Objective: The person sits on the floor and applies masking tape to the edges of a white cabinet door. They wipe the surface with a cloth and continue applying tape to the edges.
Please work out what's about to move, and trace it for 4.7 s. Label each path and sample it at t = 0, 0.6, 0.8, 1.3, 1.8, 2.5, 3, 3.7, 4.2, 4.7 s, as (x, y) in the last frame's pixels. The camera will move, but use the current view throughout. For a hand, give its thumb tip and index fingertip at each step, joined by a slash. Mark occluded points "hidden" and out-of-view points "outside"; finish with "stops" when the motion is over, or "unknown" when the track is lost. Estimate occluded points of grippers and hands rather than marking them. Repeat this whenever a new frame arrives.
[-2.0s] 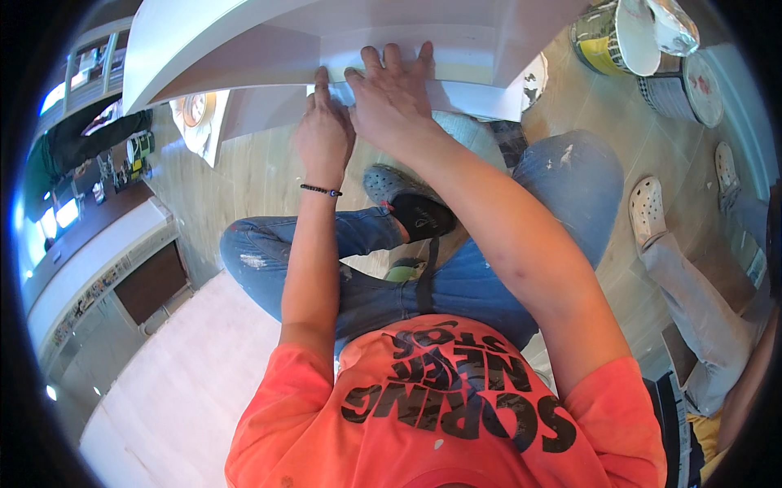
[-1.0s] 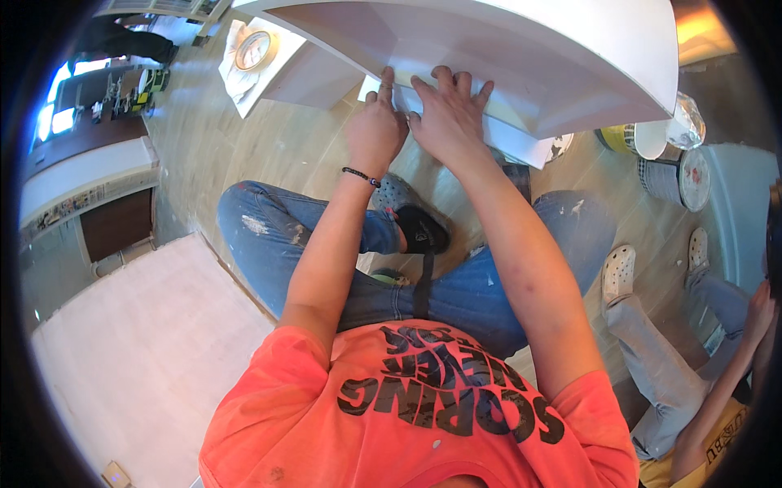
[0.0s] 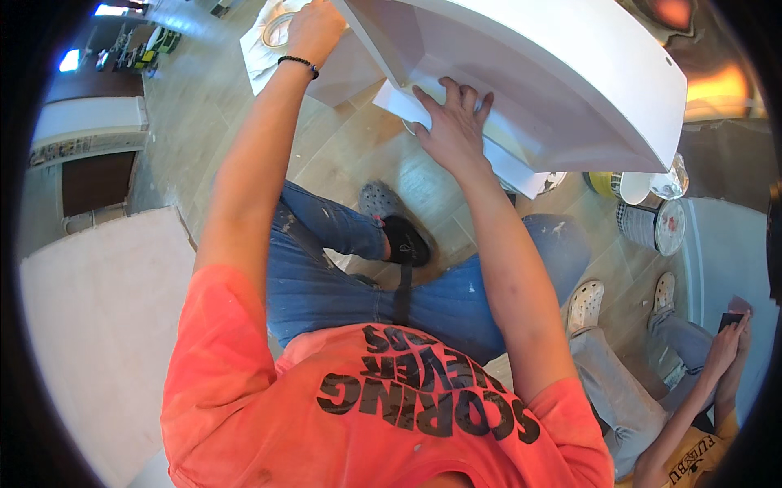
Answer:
small black cutter blade: hidden (383, 116) (390, 100) (405, 98) (401, 95) (401, 88) stops
left hand: (335, 17)/(331, 16) (378, 125)/(375, 124) (391, 107)/(385, 105) (400, 101)/(396, 92) (405, 98)/(398, 100) (411, 90)/(403, 87) (411, 89)/(405, 88) (411, 89)/(404, 88) (408, 89)/(402, 90) (405, 93)/(399, 92)
right hand: (419, 125)/(420, 91) (422, 118)/(420, 86) (425, 120)/(422, 86) (431, 119)/(419, 85) (429, 114)/(425, 82) (423, 105)/(424, 80) (425, 108)/(425, 80) (424, 106)/(424, 79) (422, 106)/(425, 80) (432, 107)/(426, 79)

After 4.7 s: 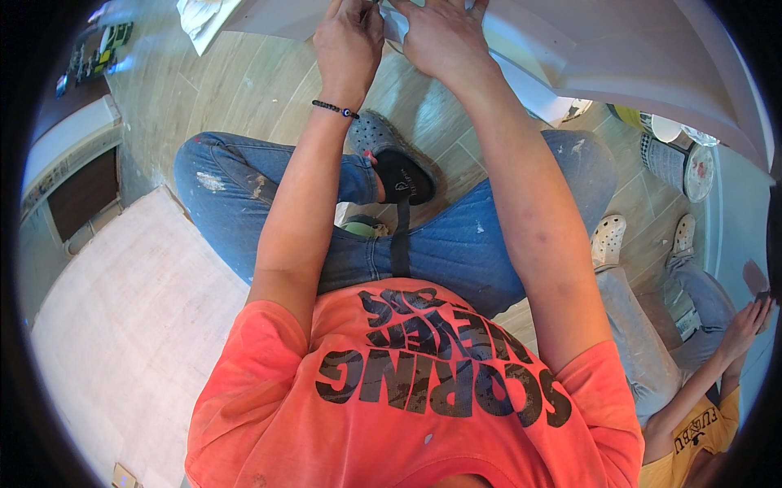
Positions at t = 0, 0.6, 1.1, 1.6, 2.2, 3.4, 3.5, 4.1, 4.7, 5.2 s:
small black cutter blade: (368, 7) (370, 9) (372, 9) (373, 1) (372, 0) (367, 4) (364, 5) (311, 99) (329, 82) (334, 81)
left hand: (374, 11)/(366, 12) (374, 17)/(363, 17) (377, 14)/(366, 13) (382, 5)/(369, 6) (382, 5)/(368, 8) (374, 17)/(365, 16) (372, 19)/(362, 18) (311, 107)/(304, 106) (327, 89)/(322, 86) (332, 86)/(330, 86)
right hand: (411, 23)/outside (392, 22)/outside (400, 23)/outside (401, 20)/outside (398, 21)/outside (407, 23)/outside (406, 24)/outside (385, 2)/outside outside outside

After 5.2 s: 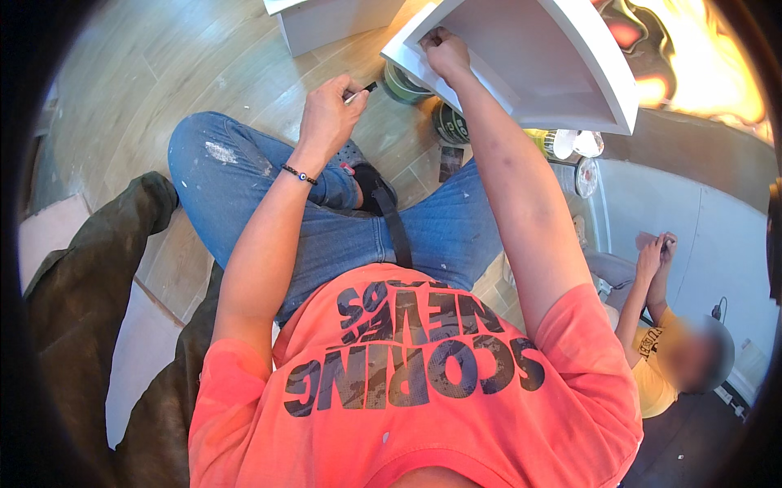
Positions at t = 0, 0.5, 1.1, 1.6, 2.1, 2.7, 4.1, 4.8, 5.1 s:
small black cutter blade: (365, 90) (366, 92) (365, 92) (363, 92) (360, 100) (360, 100) outside stops
left hand: (365, 94)/(357, 94) (366, 96)/(358, 96) (363, 94)/(353, 96) (362, 96)/(354, 97) (359, 102)/(353, 105) (358, 103)/(351, 107) (371, 168)/(365, 156) (366, 118)/(355, 134) (380, 129)/(362, 149)
right hand: (423, 41)/(425, 39) (423, 42)/(425, 39) (423, 42)/(424, 39) (435, 38)/(438, 33) (409, 76)/(407, 65) (416, 70)/(420, 65) (376, 144)/(376, 136) (371, 152)/(366, 147) (366, 154)/(362, 152)

